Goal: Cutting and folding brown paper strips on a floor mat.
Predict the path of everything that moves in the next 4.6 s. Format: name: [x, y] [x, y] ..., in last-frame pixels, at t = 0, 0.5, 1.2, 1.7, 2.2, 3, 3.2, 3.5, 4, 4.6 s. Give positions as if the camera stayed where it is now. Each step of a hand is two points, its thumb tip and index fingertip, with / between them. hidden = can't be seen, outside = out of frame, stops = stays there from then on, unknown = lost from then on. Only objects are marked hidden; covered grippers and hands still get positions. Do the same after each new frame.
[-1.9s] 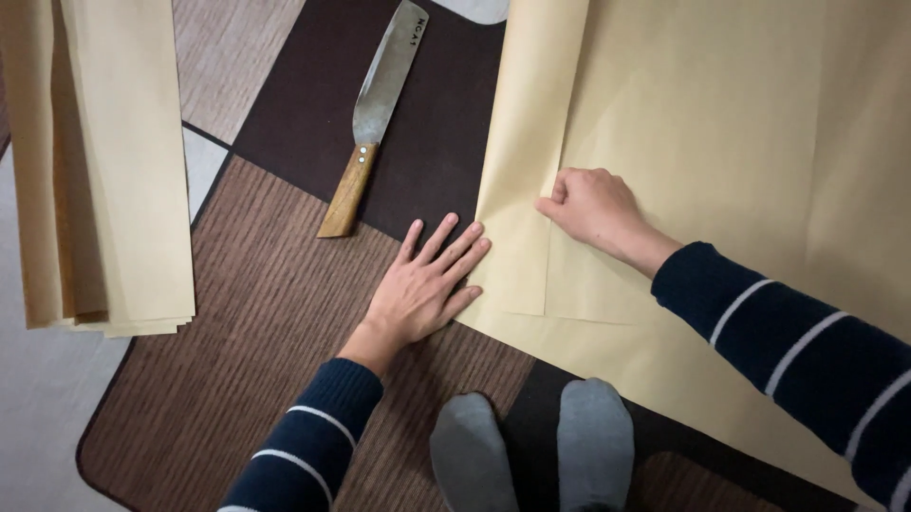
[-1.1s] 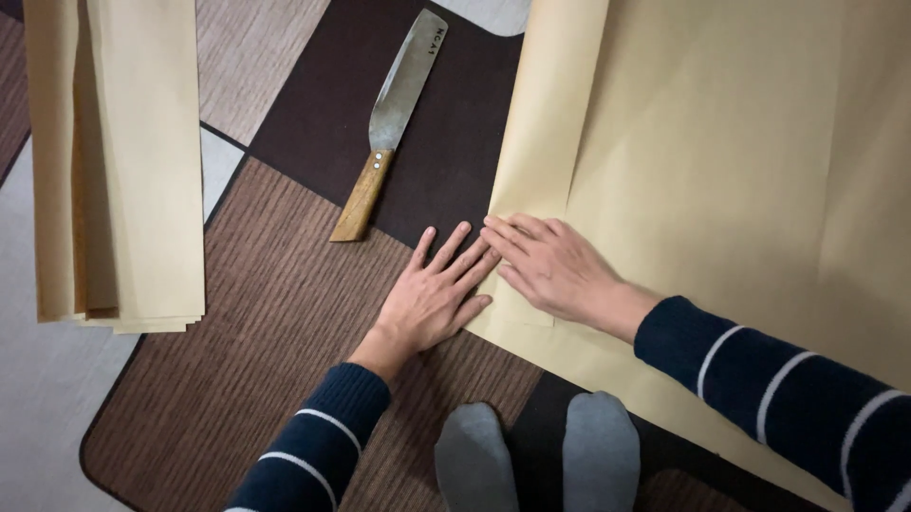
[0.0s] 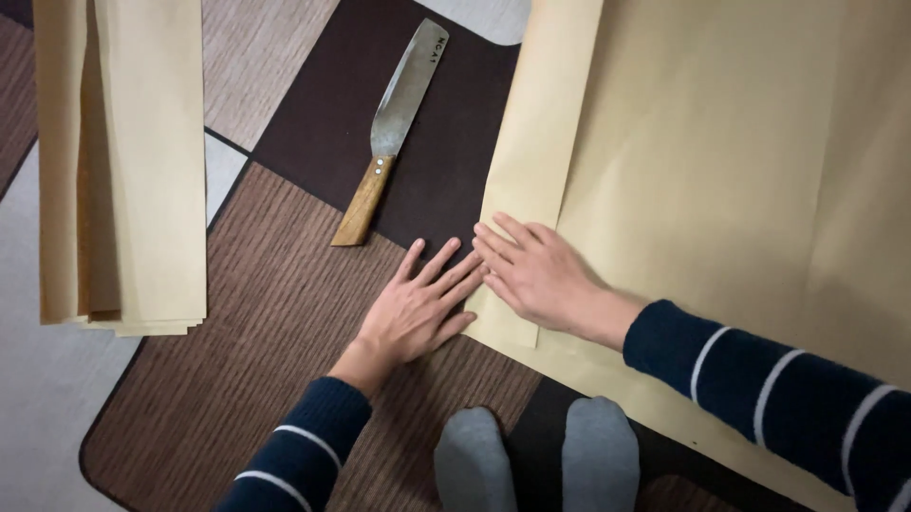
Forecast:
large brown paper sheet with folded edge: [700, 135] [702, 137] [705, 141] [701, 122] [705, 105] [707, 90] [708, 86] [711, 76] [711, 65] [710, 38]
left hand: [472, 315]/[485, 266] [476, 306]/[488, 259] [458, 374]/[476, 328] [471, 267]/[486, 238] [487, 259]/[500, 211] [491, 249]/[502, 201] [492, 243]/[503, 197] [489, 237]/[496, 191] [517, 136]/[521, 88] [515, 118]/[521, 65]
right hand: [486, 278]/[473, 242] [496, 222]/[486, 189] [504, 220]/[494, 184] [498, 218]/[484, 185] [504, 169]/[489, 135] [504, 126]/[497, 86] [509, 94]/[503, 53] [514, 47]/[515, 5] [507, 35]/outside [520, 12]/outside

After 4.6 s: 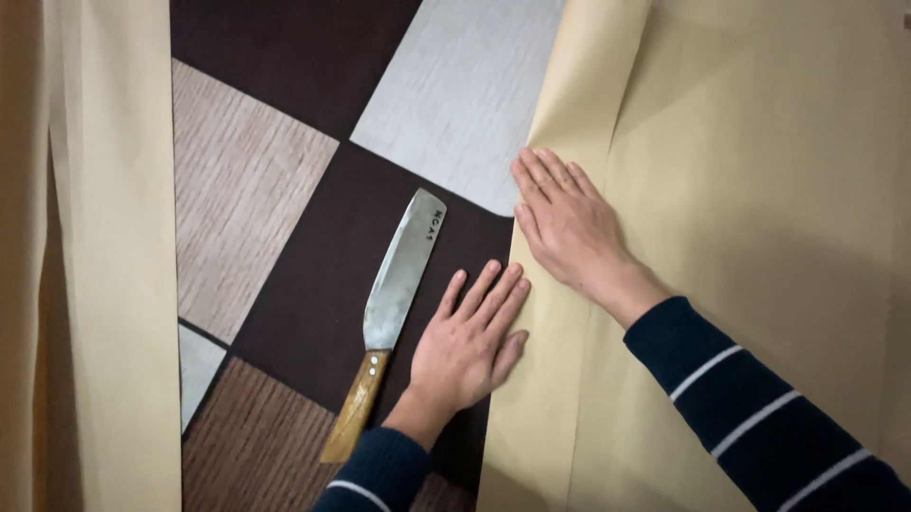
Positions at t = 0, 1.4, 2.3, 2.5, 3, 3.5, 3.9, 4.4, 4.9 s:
large brown paper sheet with folded edge: [733, 270] [726, 241] [728, 243] [727, 242] [716, 236] [710, 244] [741, 283] [761, 285] [725, 304]
left hand: [524, 334]/[527, 278] [526, 327]/[526, 271] [531, 333]/[530, 278] [530, 334]/[528, 279] [529, 331]/[528, 275] [527, 326]/[525, 269] [516, 347]/[522, 290] [506, 372]/[511, 321] [485, 492]/[489, 440]
right hand: [520, 208]/[515, 163] [521, 93]/[542, 45] [517, 80]/[540, 28] [518, 55]/[543, 4] [518, 37]/outside [506, 93]/[535, 39] [519, 236]/[530, 181] [515, 371]/[520, 316] [512, 373]/[519, 311]

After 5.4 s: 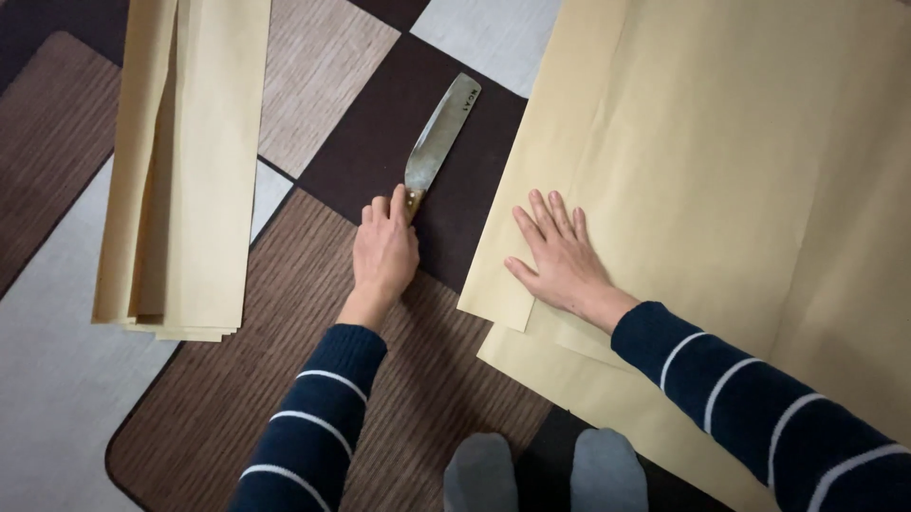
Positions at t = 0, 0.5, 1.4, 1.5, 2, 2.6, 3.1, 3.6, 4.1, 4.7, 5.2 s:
knife with wooden handle: [421, 169] [433, 321] [451, 412] [450, 404] [438, 375] [431, 387] [427, 390] [426, 391] [431, 379] [440, 367] [444, 356]
large brown paper sheet with folded edge: [705, 156] [689, 182] [663, 187] stops
left hand: [411, 237]/[398, 188] [417, 368]/[396, 350] [441, 465]/[422, 439] [441, 455]/[421, 431] [435, 423]/[414, 404] [430, 435]/[408, 415] [423, 437]/[401, 418] [423, 438]/[400, 421] [429, 427]/[407, 407] [437, 412]/[415, 394] [437, 401]/[415, 383]

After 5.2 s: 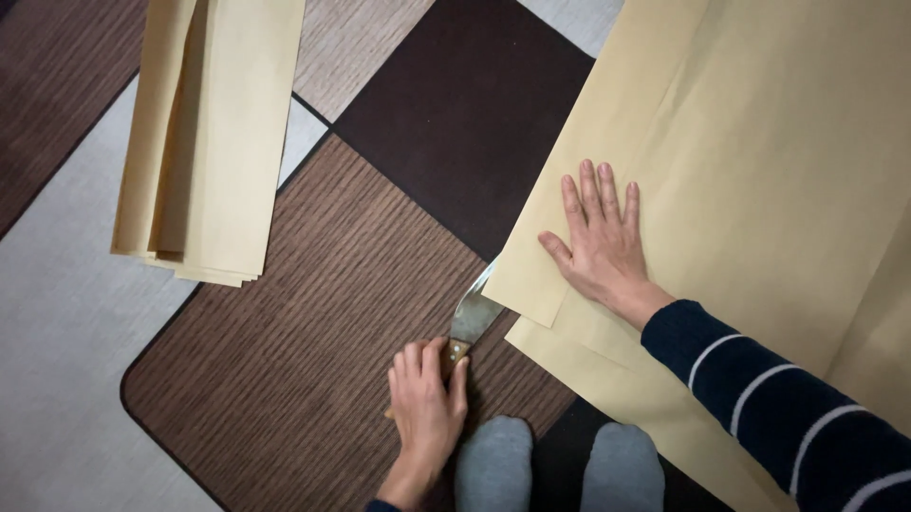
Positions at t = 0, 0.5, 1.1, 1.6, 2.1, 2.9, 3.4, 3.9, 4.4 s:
knife with wooden handle: [474, 316] [470, 315] [469, 310] [480, 275] [493, 245] [501, 237] [499, 232] [495, 242] [509, 214]
large brown paper sheet with folded edge: [740, 161] [745, 164] [743, 166] [748, 164] [756, 157] [782, 149] [768, 147] [775, 153] [781, 152]
left hand: [463, 360]/[442, 340] [461, 359]/[441, 335] [460, 353]/[441, 330] [472, 315]/[450, 295] [485, 292]/[466, 267] [538, 314]/[543, 275] [494, 275]/[471, 240] [482, 287]/[465, 259] [497, 255]/[480, 228]
right hand: [546, 233]/[570, 176] [546, 241]/[573, 181] [543, 245]/[575, 183] [544, 247]/[574, 184] [540, 248]/[571, 187] [570, 172]/[596, 120] [594, 84]/[617, 34] [600, 79]/[628, 27] [604, 76]/[631, 24]

